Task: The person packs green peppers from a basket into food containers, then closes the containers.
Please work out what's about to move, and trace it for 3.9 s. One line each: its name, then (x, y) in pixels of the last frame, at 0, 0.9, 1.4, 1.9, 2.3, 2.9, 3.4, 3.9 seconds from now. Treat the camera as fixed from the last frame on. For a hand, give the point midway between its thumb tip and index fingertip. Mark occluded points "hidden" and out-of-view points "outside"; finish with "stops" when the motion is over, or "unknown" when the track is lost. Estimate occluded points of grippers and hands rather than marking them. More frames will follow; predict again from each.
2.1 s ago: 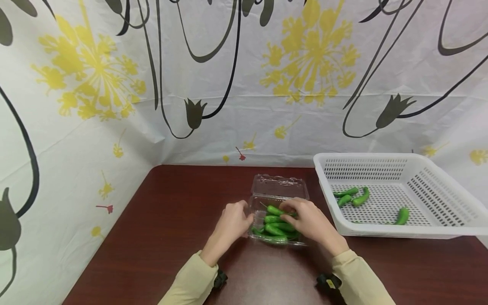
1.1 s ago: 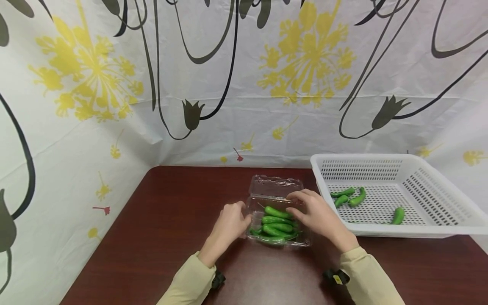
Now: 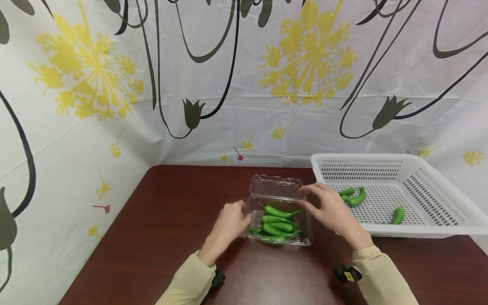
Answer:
right hand: (304, 197) (316, 195) (321, 195) (327, 195) (330, 195) (338, 195) (343, 194) (345, 196)

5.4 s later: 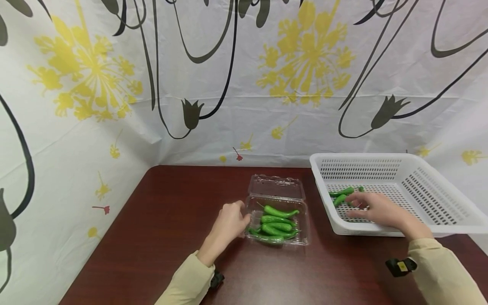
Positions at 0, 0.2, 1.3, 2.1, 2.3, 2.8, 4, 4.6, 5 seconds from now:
long green pepper: hidden hidden hidden (357, 221) (357, 221) (357, 220) (353, 213) (355, 205) (355, 202)
right hand: (349, 210) (350, 211) (356, 218) (362, 225) (363, 225) (365, 222) (360, 217) (360, 209) (359, 205)

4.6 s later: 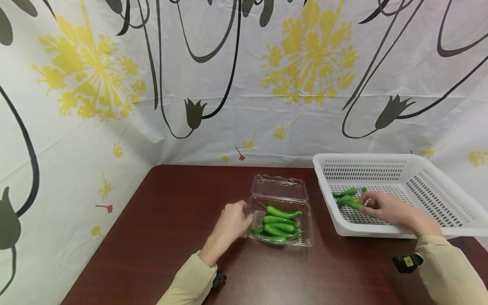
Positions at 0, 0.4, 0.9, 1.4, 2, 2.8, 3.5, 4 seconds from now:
long green pepper: (358, 206) (359, 203) (362, 199) (365, 198) (364, 194) (358, 192) (352, 193) (346, 193)
right hand: (363, 210) (362, 206) (364, 202) (366, 200) (369, 197) (364, 196) (356, 197) (349, 198)

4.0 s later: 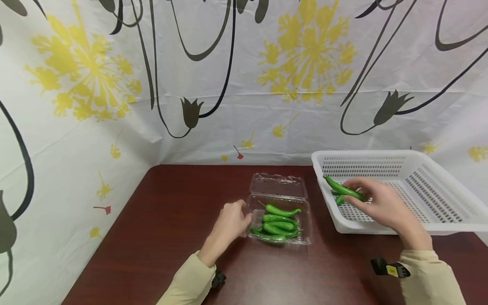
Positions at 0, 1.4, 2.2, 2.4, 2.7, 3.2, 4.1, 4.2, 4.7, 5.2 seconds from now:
long green pepper: (345, 191) (327, 195) (317, 198) (315, 199) (310, 200) (304, 204) (292, 212) (291, 212) (287, 215) (283, 221)
right hand: (348, 195) (332, 199) (323, 202) (320, 203) (317, 204) (309, 208) (298, 215) (297, 216) (294, 219) (287, 224)

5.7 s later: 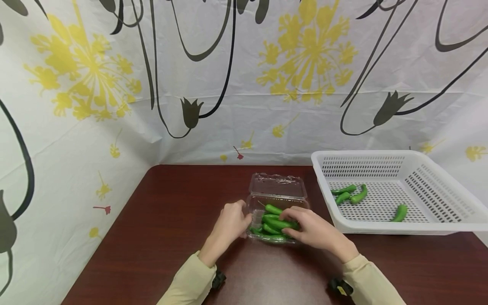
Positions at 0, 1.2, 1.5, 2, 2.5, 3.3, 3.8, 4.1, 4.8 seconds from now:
right hand: (285, 227) (283, 229) (284, 226) (287, 226) (287, 226) (288, 221) (291, 215) (293, 213) (302, 207)

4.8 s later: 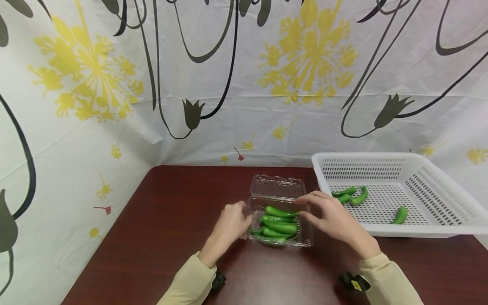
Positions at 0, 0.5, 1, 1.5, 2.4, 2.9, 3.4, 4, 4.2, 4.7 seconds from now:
right hand: (302, 208) (309, 205) (315, 203) (322, 202) (334, 202) (340, 201) (344, 202) (348, 203) (350, 205) (352, 207)

